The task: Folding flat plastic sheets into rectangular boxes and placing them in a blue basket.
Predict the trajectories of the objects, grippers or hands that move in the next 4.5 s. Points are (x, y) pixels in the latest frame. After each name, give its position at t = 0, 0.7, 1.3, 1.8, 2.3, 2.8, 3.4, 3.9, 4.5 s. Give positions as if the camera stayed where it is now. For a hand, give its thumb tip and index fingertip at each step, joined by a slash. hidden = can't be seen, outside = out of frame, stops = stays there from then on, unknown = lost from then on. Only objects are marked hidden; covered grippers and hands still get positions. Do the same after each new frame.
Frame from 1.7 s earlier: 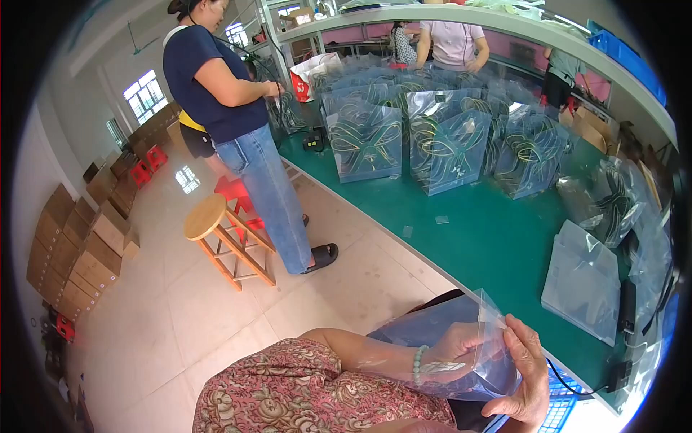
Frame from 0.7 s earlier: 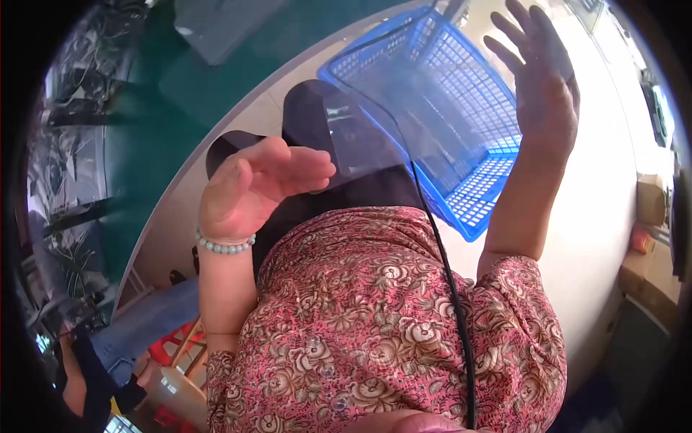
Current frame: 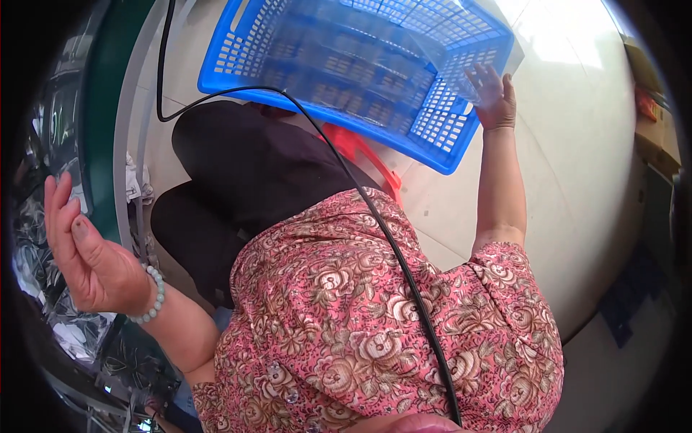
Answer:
clear plastic box: (460, 49) (397, 99) (404, 107) (405, 101) (405, 101) (405, 101) (405, 101) (405, 101) hidden
blue plastic basket: (351, 65) (351, 65) (351, 65) (372, 57) (371, 56) (377, 67) stops
left hand: (69, 220)/(66, 188) (86, 228)/(86, 212) (100, 228)/(99, 213) (100, 224)/(99, 209) (106, 230)/(103, 214) (100, 229)/(99, 210) (102, 236)/(101, 215) (114, 212)/(112, 193) (131, 175)/(120, 163)
right hand: (509, 74)/(484, 63) (425, 105)/(447, 116) (422, 121)/(451, 109) (482, 86)/(496, 86) (468, 71)/(489, 77) (434, 82)/(436, 84) (441, 77)/(438, 73) (433, 73)/(436, 79) unknown

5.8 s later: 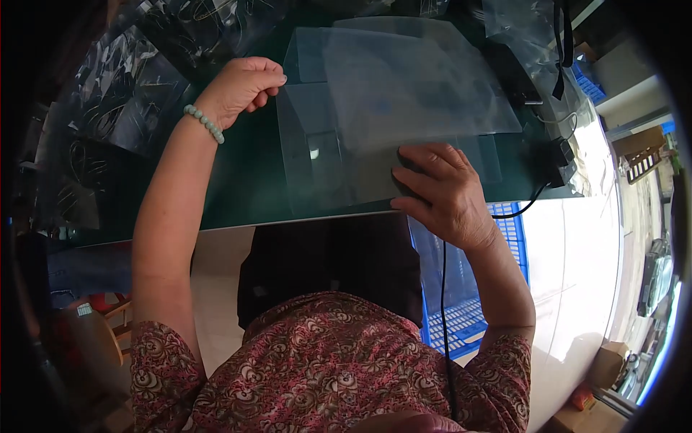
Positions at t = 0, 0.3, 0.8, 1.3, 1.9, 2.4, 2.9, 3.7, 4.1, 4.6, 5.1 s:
clear plastic box blank: (384, 119) (349, 122) (309, 194) (327, 179) (307, 190) (219, 130) (278, 145) (257, 161) (265, 150) (253, 133) (244, 116)
left hand: (284, 80)/(281, 85) (236, 57)/(252, 57) (193, 122)/(197, 129) (248, 140)/(233, 144) (160, 164)/(171, 172) (218, 166)/(234, 82) (270, 134)/(268, 101) (238, 113)/(248, 99) (220, 117)/(231, 107) (288, 217)/(283, 156) (281, 217)/(269, 162)
right hand: (402, 199)/(403, 169) (383, 195)/(377, 169) (399, 81)/(404, 85) (416, 91)/(418, 86) (432, 74)/(427, 67) (398, 29)/(378, 51) (340, 133)/(350, 102) (316, 215)/(296, 193) (308, 212)/(300, 184) (310, 196)/(292, 158) (260, 156)/(240, 108)

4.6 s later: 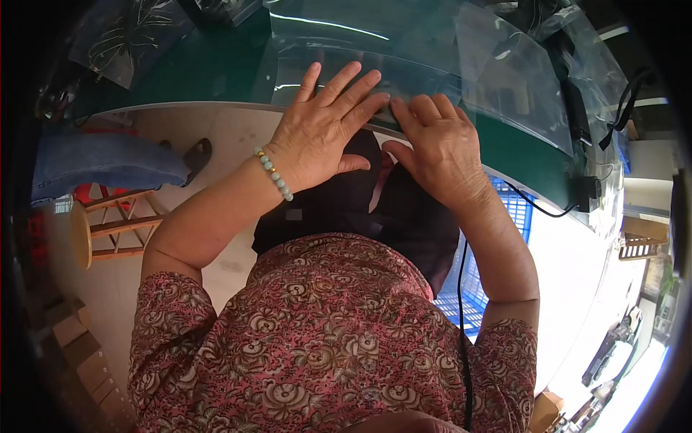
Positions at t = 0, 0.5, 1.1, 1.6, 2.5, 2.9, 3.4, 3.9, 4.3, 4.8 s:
clear plastic box blank: (362, 65) (356, 45) (348, 53) (355, 59) (362, 67) (340, 61) (341, 55) (423, 176) (474, 215) (478, 283)
left hand: (365, 159)/(387, 99) (356, 156)/(371, 100) (364, 162)/(381, 113) (359, 162)/(376, 122) (351, 9)/outside (393, 115)/(399, 67) (340, 145)/(348, 150) (299, 197)/(312, 200) (399, 286)/(418, 190) (408, 324)/(440, 295)
right hand: (398, 146)/(397, 105) (378, 93)/(379, 38) (347, 22)/outside (346, 22)/outside (390, 3)/outside outside outside (546, 205)/(542, 197) (531, 226)/(530, 215) (458, 290)/(480, 287)

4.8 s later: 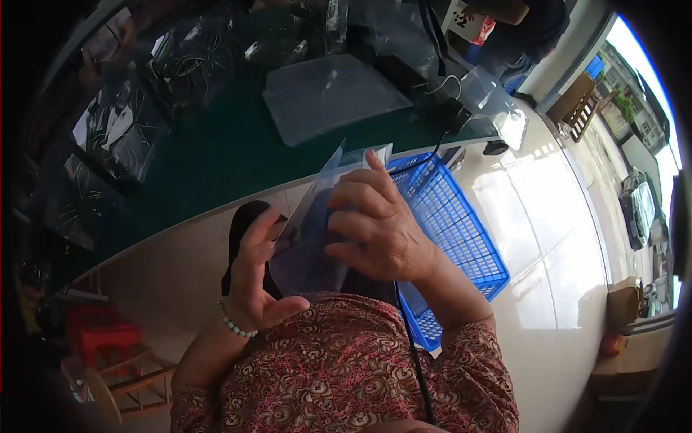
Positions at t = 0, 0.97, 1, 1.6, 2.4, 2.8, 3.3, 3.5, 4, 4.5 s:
clear plastic box blank: (324, 222) (278, 249) (275, 254) (290, 252) (313, 245) (320, 230) (318, 221) (328, 218) (305, 189) (305, 202)
left hand: (305, 290)/(272, 235) (240, 252)/(266, 238) (238, 247)/(266, 233) (253, 246)/(285, 224) (286, 219)/(294, 209) (289, 257)/(282, 259) (261, 217)/(262, 218) (276, 211)/(289, 198) (234, 194)/(243, 170) (273, 237)/(262, 208)
right hand: (334, 246)/(331, 225) (307, 234)/(296, 232) (305, 229)/(295, 228) (328, 230)/(308, 232) (351, 258)/(335, 236) (341, 257)/(333, 246) (380, 229)/(377, 205) (367, 214)/(374, 197) (371, 172)/(357, 145) (368, 229)/(357, 189)

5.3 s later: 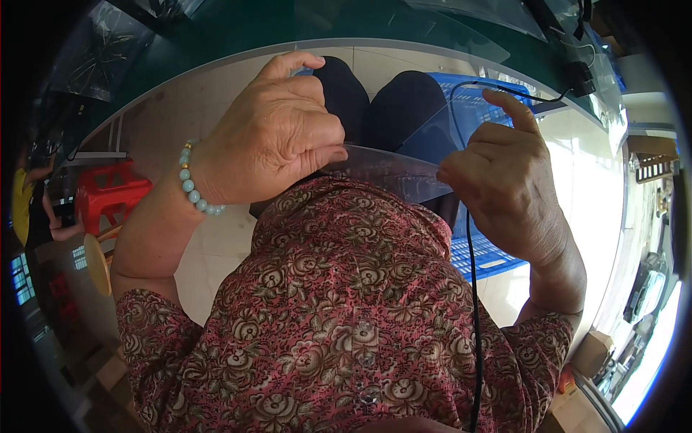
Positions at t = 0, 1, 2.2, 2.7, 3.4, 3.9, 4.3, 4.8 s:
clear plastic box blank: (395, 124) (377, 120) (353, 75) (352, 84) (386, 95) (364, 84) (338, 79) (333, 85)
left hand: (339, 160)/(333, 144) (408, 216)/(376, 187) (350, 130)/(337, 85) (318, 146)/(311, 114) (312, 154)/(329, 156) (274, 114)/(292, 83) (294, 83)/(291, 54) (296, 113)/(286, 78)
right hand: (456, 161)/(459, 176) (453, 223)/(445, 175) (412, 123)/(409, 86) (396, 139)/(375, 97) (452, 238)/(417, 133) (406, 94)/(397, 55) (399, 96)/(402, 53) (379, 116)/(364, 76)

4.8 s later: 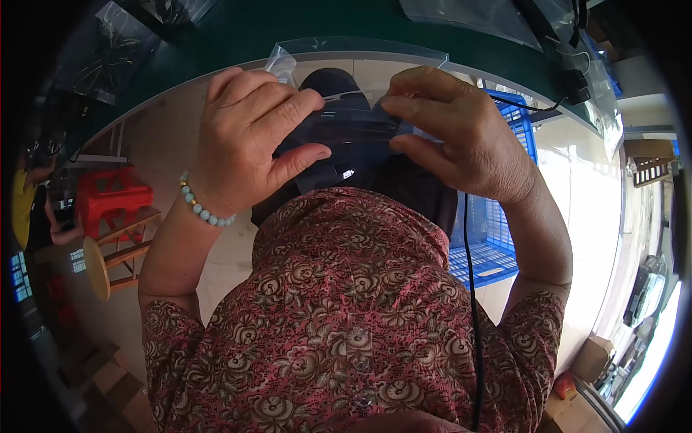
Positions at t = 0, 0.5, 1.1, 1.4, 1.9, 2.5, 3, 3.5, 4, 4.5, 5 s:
clear plastic box blank: (357, 114) (362, 100) (376, 112) (395, 130) (393, 134) (406, 127) (435, 135) (386, 151) (396, 161) (455, 175) (409, 132)
left hand: (318, 138)/(311, 104) (328, 131)/(316, 104) (351, 145)/(329, 137) (361, 185)/(359, 169) (362, 198)/(356, 176) (358, 169)/(365, 165) (449, 149)/(447, 132) (355, 157)/(378, 42) (337, 170)/(426, 67) (381, 159)/(479, 51) (338, 88)/(326, 16)
right hand: (399, 145)/(387, 106) (407, 136)/(399, 106) (433, 141)/(435, 145) (447, 157)/(445, 127) (422, 111)/(398, 60) (452, 86)/(432, 54) (507, 44)/(488, 47) (477, 28)/(461, 41) (426, 65)/(410, 55) (445, 55)/(440, 87) (440, 102)/(437, 76)

